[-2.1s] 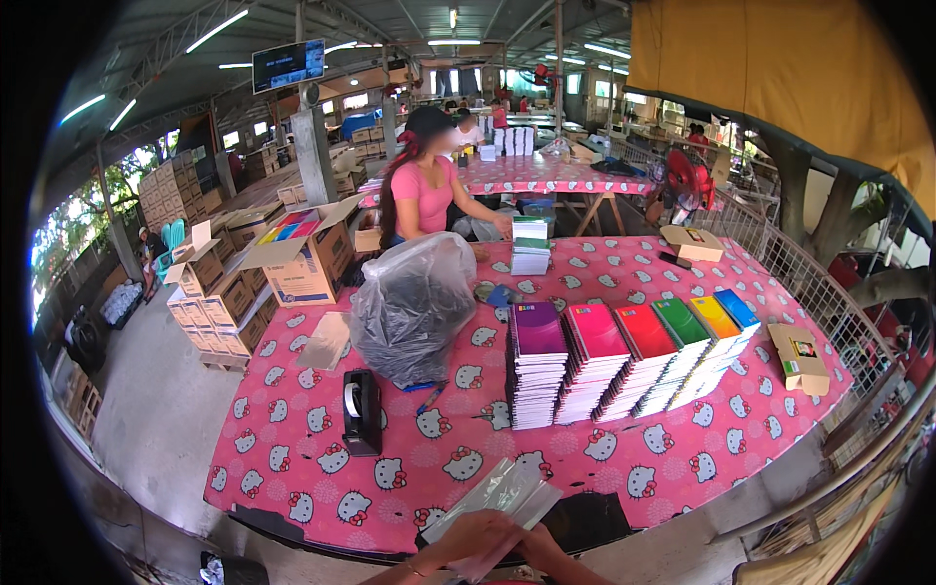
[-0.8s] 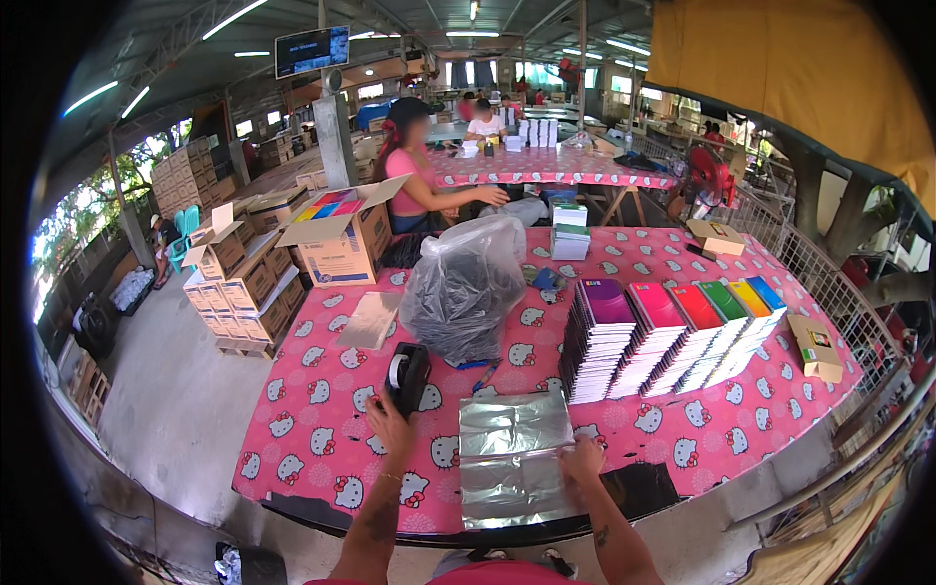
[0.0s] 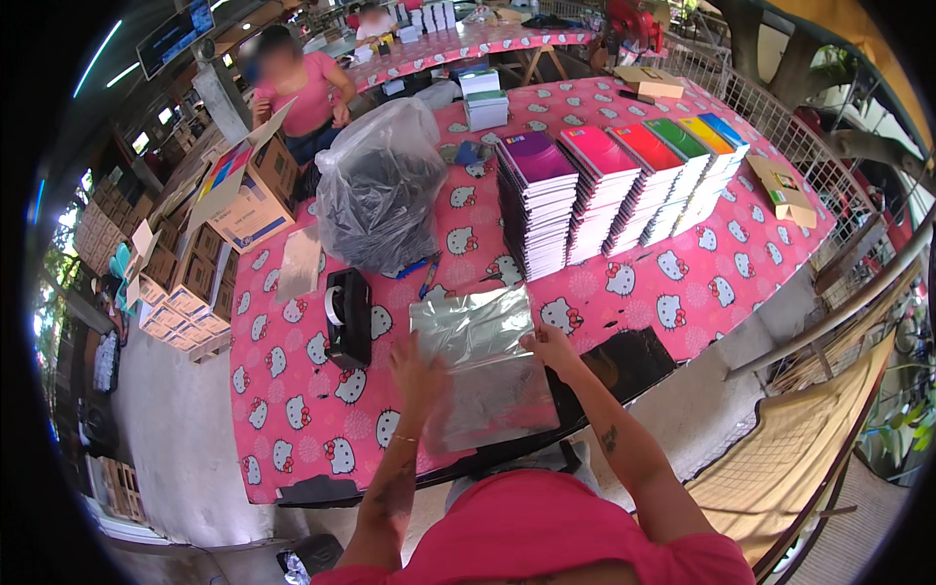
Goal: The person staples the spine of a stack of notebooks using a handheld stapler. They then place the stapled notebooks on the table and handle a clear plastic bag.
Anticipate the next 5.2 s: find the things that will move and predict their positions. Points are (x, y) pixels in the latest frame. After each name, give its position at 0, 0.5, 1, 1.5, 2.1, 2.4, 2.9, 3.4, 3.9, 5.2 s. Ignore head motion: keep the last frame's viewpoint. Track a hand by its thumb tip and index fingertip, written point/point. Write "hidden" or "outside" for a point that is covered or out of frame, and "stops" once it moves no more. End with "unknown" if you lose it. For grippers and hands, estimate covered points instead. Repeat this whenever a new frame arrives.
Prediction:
stack of clear plastic bags: (480, 366) (473, 369) (474, 372) (463, 371) (448, 379) stops
left hand: (435, 354)/(419, 334) (529, 360)/(516, 340) (518, 354)/(517, 342) (507, 356)/(505, 349) (515, 366)/(506, 353) (505, 365)/(506, 356) (511, 371)/(501, 351) (497, 378)/(492, 366) (488, 379)/(490, 368) (497, 375)/(492, 357)
right hand: (520, 336)/(526, 339) (524, 340)/(527, 353) (529, 342)/(524, 345) (527, 354)/(525, 361) (521, 355)/(519, 357) (514, 358)/(510, 360) (519, 373)/(516, 369) (506, 369)/(504, 366) (507, 374)/(507, 371) (504, 368)/(511, 351)

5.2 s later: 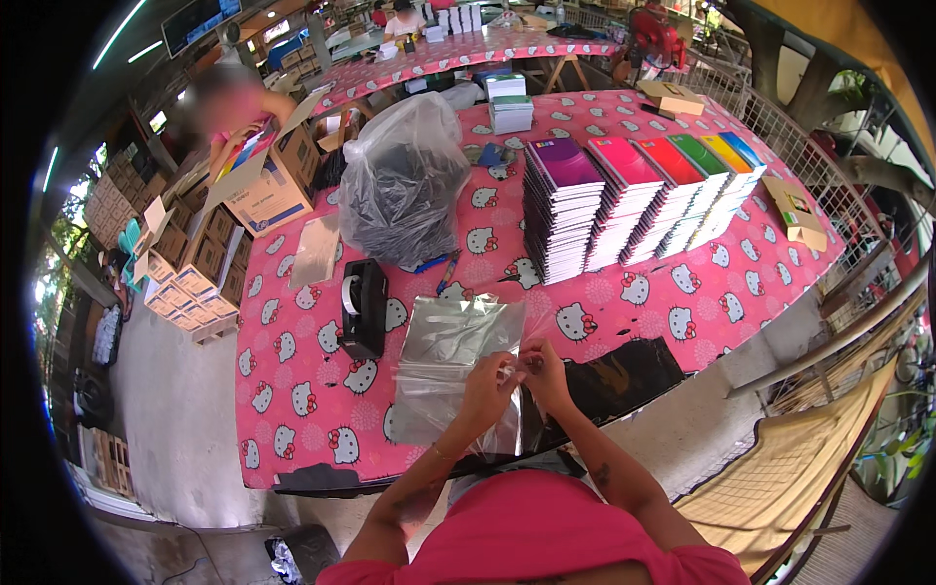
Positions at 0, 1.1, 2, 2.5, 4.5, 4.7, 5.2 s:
stack of clear plastic bags: (456, 370) (388, 279) (480, 323) (461, 319) hidden hidden (456, 335)
single clear plastic bag: hidden (718, 327) (756, 258) stops
left hand: (510, 374)/(506, 356) (415, 282)/(421, 267) (530, 330)/(503, 311) (476, 361)/(468, 354) unknown
right hand: (517, 368)/(525, 351) (763, 330)/(765, 318) (832, 258)/(838, 244) (489, 389)/(477, 367) unknown

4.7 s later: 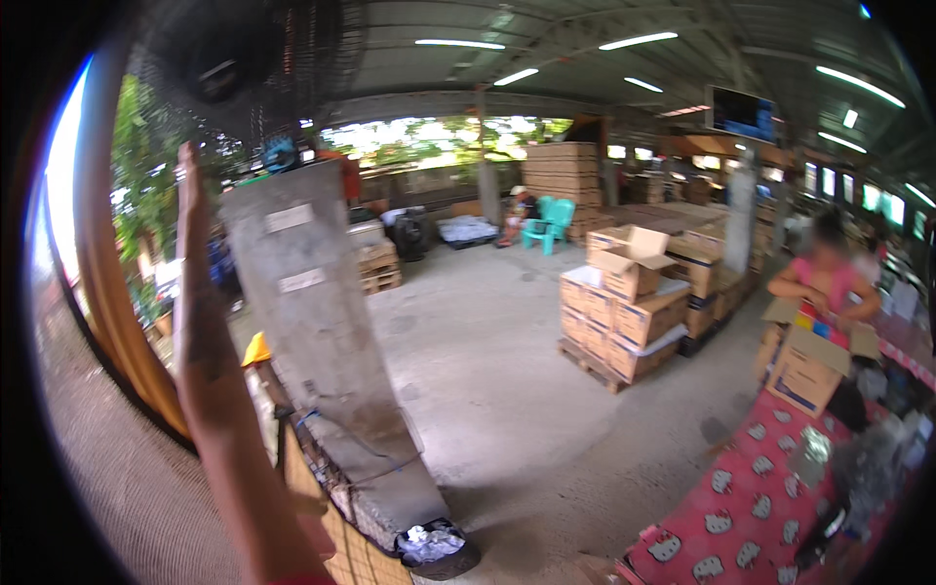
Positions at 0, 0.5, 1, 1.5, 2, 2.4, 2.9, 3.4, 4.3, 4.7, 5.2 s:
left hand: (185, 149)/(187, 144) (573, 484)/(564, 454) unknown
right hand: outside/(796, 584) outside unknown

